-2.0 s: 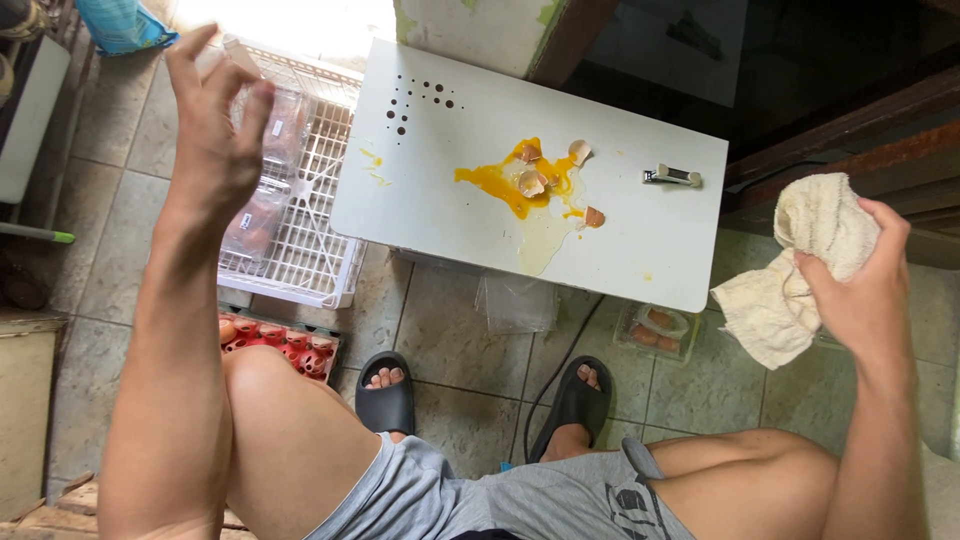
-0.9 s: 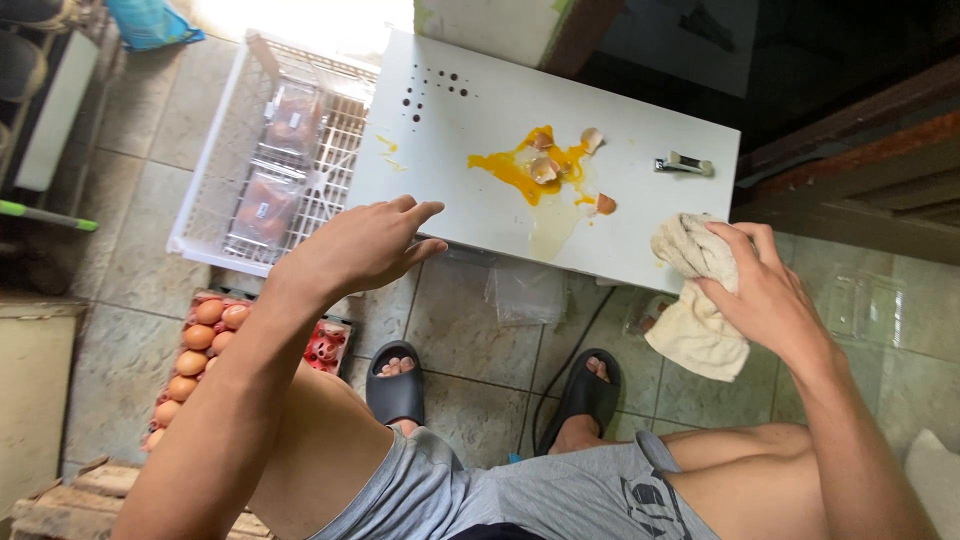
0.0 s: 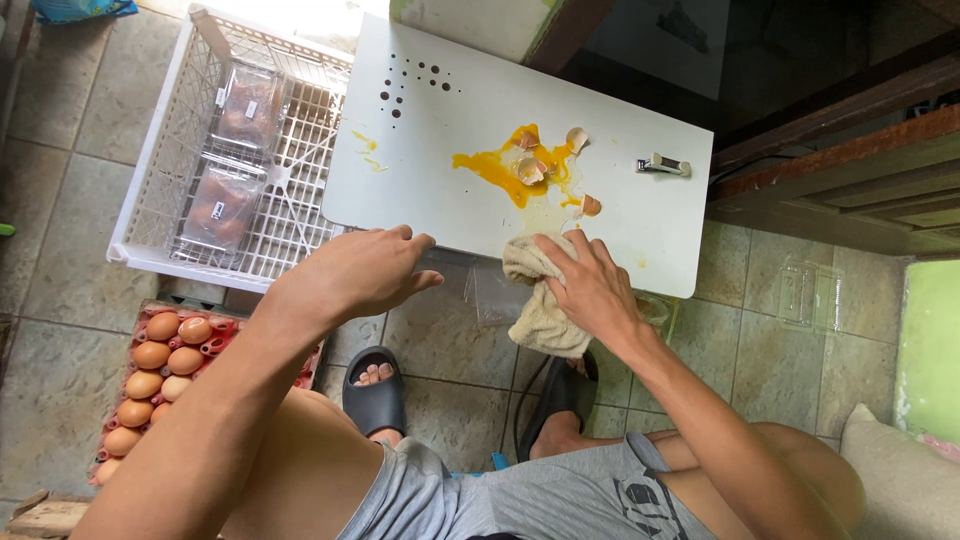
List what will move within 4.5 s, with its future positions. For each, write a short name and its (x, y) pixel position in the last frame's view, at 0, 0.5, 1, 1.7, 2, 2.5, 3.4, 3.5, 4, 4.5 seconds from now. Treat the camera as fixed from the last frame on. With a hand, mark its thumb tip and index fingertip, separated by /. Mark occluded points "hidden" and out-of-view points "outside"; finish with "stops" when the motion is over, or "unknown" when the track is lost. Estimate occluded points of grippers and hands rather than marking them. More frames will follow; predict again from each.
cream cloth rag: (546, 293) (597, 289) (536, 248) (517, 244) (517, 213) (359, 205) (479, 164) (477, 162) (614, 265) (587, 240)
small brown eggshell fragment: (591, 206) (591, 206) (591, 206) (591, 206) (591, 206) (591, 206) (591, 206) (591, 206) (587, 205) (582, 160)
broken eggshell half: (531, 171) (531, 171) (531, 171) (531, 171) (533, 131) (545, 135) stops
left hand: (438, 276)/(424, 250) (440, 271)/(425, 241) (440, 264)/(428, 238) (441, 301)/(431, 289) (456, 316)/(447, 308) (426, 382)/(448, 378) (457, 363)/(473, 339) (456, 361)/(473, 339) (470, 346)/(465, 337) (481, 353)/(475, 331)
right hand: (552, 278)/(536, 241) (608, 278)/(599, 238) (546, 238)/(523, 205) (525, 228)/(511, 200) (518, 188)/(518, 156) (355, 166)/(352, 150) (489, 149)/(489, 112) (488, 150)/(490, 110) (624, 263)/(598, 233) (592, 230)/(569, 191)

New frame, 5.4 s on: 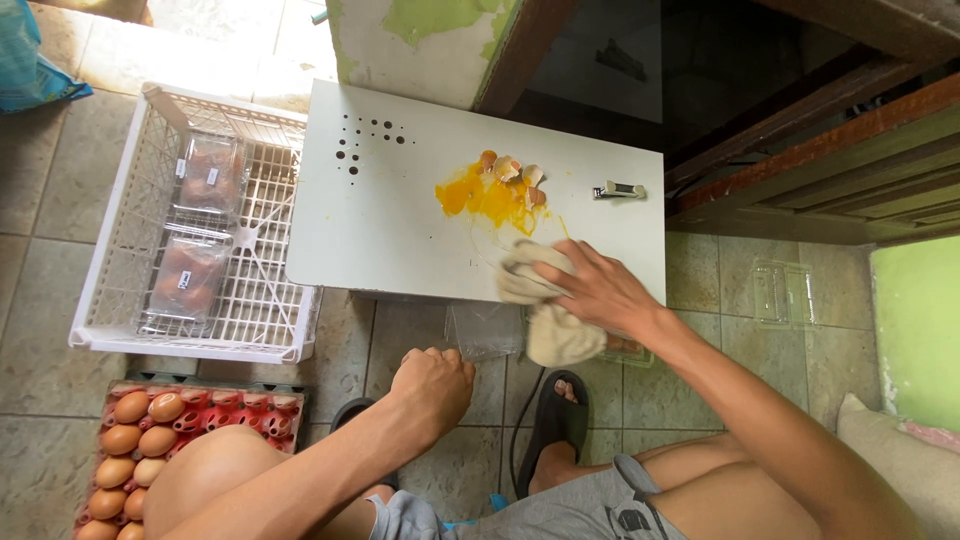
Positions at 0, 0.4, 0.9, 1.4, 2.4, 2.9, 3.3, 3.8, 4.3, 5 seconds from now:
cream cloth rag: (546, 300) (591, 267) (636, 245) (667, 267) (618, 334) (606, 352) (595, 368) (580, 390) (559, 458) (551, 450)
left hand: (460, 397)/(450, 377) (460, 397)/(450, 376) (468, 368)/(458, 349) (470, 363)/(463, 339) (465, 343)/(458, 316) (500, 302)/(498, 264) (639, 345)/(610, 293) (460, 418)/(521, 374) (465, 456)/(496, 382) (534, 442)/(541, 436)
right hand: (556, 291)/(531, 264) (598, 259)/(574, 229) (634, 214)/(631, 190) (634, 248)/(631, 227) (610, 313)/(599, 285) unknown

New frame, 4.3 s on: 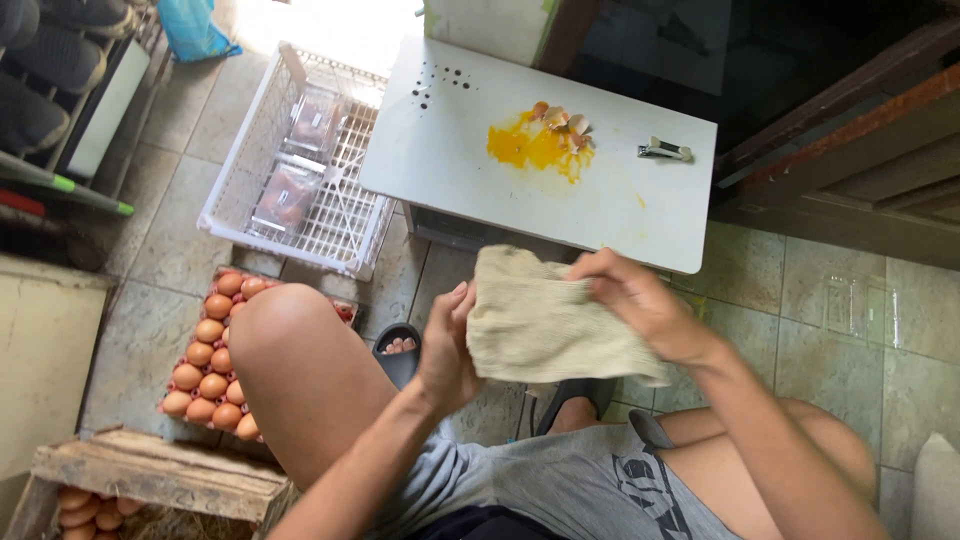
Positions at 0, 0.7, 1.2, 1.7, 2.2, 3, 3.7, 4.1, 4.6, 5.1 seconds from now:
cream cloth rag: (552, 322) (548, 347) (544, 350) (549, 377) (560, 326) (566, 315) (530, 307) (574, 314) (532, 345) (577, 311)
left hand: (468, 296)/(510, 265) (539, 334)/(548, 336) (522, 340)/(516, 309) (535, 399)/(547, 326) (553, 329)/(529, 307) (495, 351)/(535, 325) (531, 279)/(539, 274) (479, 266)/(485, 250) (452, 244)/(462, 232) (435, 247)/(448, 242)
right hand: (588, 283)/(562, 284) (531, 362)/(598, 307) (538, 368)/(572, 338) (546, 396)/(556, 347) (565, 331)/(601, 302) (562, 340)/(554, 287) (535, 322)/(551, 283) (584, 312)/(606, 281) (535, 332)/(540, 303) (582, 292)/(596, 294)

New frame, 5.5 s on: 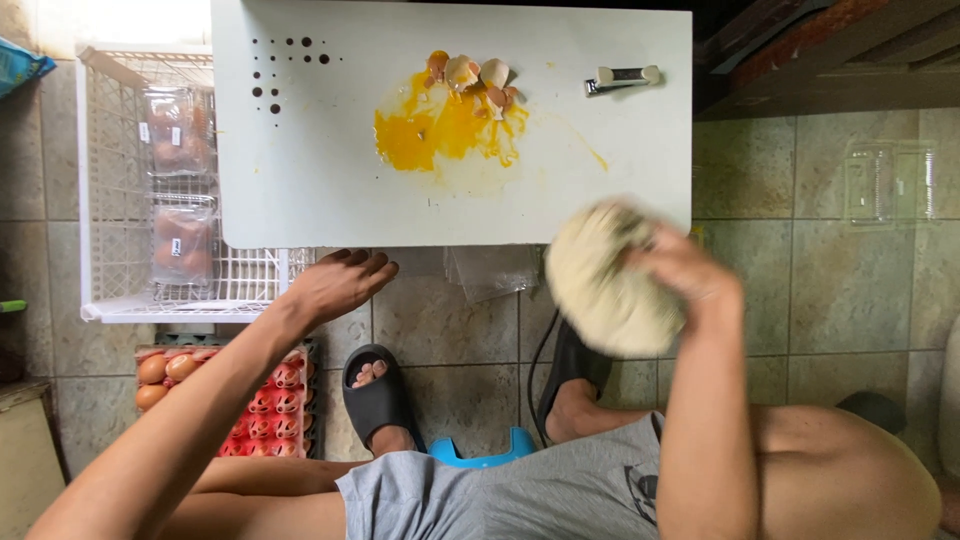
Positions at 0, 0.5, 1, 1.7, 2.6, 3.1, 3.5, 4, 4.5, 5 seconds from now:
cream cloth rag: (612, 279) (646, 154) (631, 156) (631, 156) (631, 156) (631, 156) (625, 163) (637, 196) (663, 205) (587, 137)
small metal stapler: (622, 79) (622, 79) (622, 79) (622, 79) (622, 79) (622, 79) (622, 79) (622, 79) (622, 79) (627, 53)
clear plastic clamshell container: hidden (399, 283) (407, 404) (346, 348) (298, 232) (289, 216) (262, 149) (286, 128) (286, 108) (230, 108)
left hand: (373, 280)/(383, 273) (397, 327)/(393, 315) (369, 477)/(350, 422) (337, 431)/(333, 445) (344, 372)/(310, 337) (138, 262)/(201, 217) (64, 189)/(134, 154) (122, 157)/(203, 113) (108, 127)/(197, 83) (39, 148)/(127, 110)
right hand: (605, 249)/(600, 213) (670, 128)/(701, 79) (636, 196)/(621, 205) (407, 193)/(412, 148) (303, 197)/(308, 173) (328, 162)/(332, 142) (582, 152)/(641, 76) (618, 175)/(660, 128) (656, 188)/(668, 146) (568, 105)/(561, 80)

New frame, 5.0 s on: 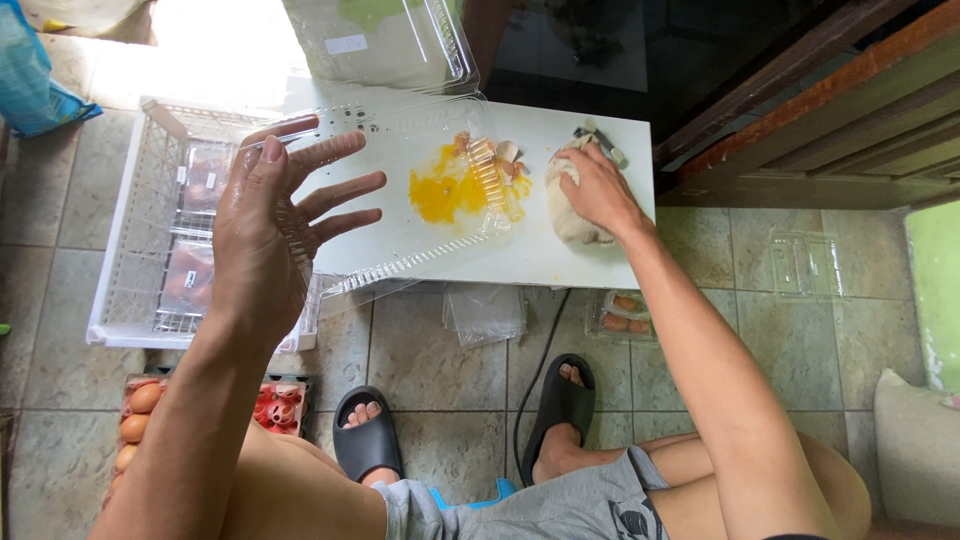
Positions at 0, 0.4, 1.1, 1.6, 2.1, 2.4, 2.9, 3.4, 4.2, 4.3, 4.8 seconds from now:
cream cloth rag: (576, 199) (560, 189) (557, 201) (495, 194) (536, 190) (542, 204) (457, 179) (486, 140) (420, 136) (393, 141) (339, 199)
clear plastic clamshell container: (382, 135) (329, 132) (278, 119) (279, 117) (270, 119) (266, 116) (244, 115) (212, 120) (125, 124) (125, 122) (80, 119)
broken eggshell half: (507, 152) (507, 152) (507, 152) (472, 148) (456, 143) (456, 143) (418, 139) (427, 141) stops
broken eggshell half: (482, 150) (482, 150) (482, 150) (461, 152) (447, 156) (447, 156) (414, 158) (423, 165) stops
left hand: (276, 143)/(308, 131) (207, 145)/(254, 127) (171, 142)/(223, 127) (172, 139)/(223, 125) (162, 139)/(217, 120) (156, 141)/(211, 126) (136, 137)/(198, 121) (116, 135)/(183, 117) (49, 140)/(126, 121) (37, 141)/(116, 119) (1, 137)/(85, 110)
right hand: (562, 175)/(556, 158) (554, 175)/(548, 156) (553, 178)/(546, 165) (485, 174)/(481, 160) (535, 161)/(527, 149) (536, 187)/(533, 173) (434, 186)/(446, 173) (483, 97)/(472, 90) (414, 111)/(404, 95) (372, 122)/(375, 103) (313, 183)/(313, 171)

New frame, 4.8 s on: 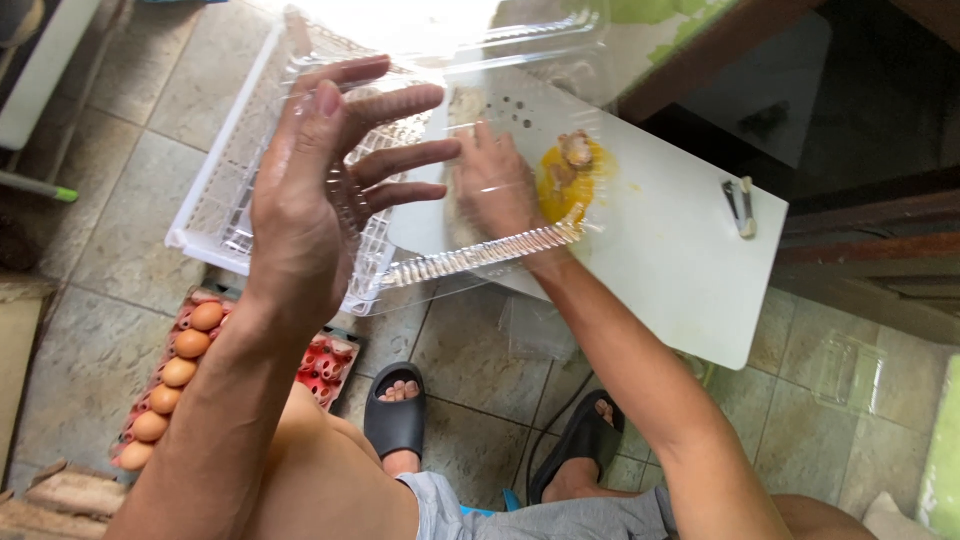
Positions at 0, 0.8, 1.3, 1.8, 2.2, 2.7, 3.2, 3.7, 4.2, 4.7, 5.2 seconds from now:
cream cloth rag: (473, 187) (494, 176) (488, 170) (477, 173) stops
small metal stapler: (739, 207) (739, 207) (739, 207) (727, 206) (804, 253) (770, 300) (744, 296) (761, 300) stops
clear plastic clamshell container: (458, 120) (497, 147) (553, 143) (644, 188) (688, 253) (697, 254) (694, 245) stops
clear plastic bag: (537, 328) (537, 328) (537, 328) (537, 328) (537, 328) (537, 328) (537, 328) (537, 328) (537, 328) (541, 338) (684, 409)
left hand: (332, 98)/(382, 74) (406, 147)/(443, 120) (474, 139)/(497, 124) (629, 178)/(625, 181) (682, 236)/(676, 231) (688, 313)/(690, 289) (687, 308)/(682, 287) (572, 241)/(574, 232) (547, 365)/(545, 352) (540, 352)/(540, 332) (640, 386)/(627, 369)
right hand: (458, 166)/(458, 153) (495, 183)/(482, 172) (502, 156)/(520, 111) (717, 219)/(734, 211) (808, 267)/(804, 263) (774, 295)/(769, 295) (745, 288)/(748, 296) (662, 391)/(645, 385) (553, 325)/(551, 303) (583, 335)/(578, 330) (783, 368)/(771, 375)

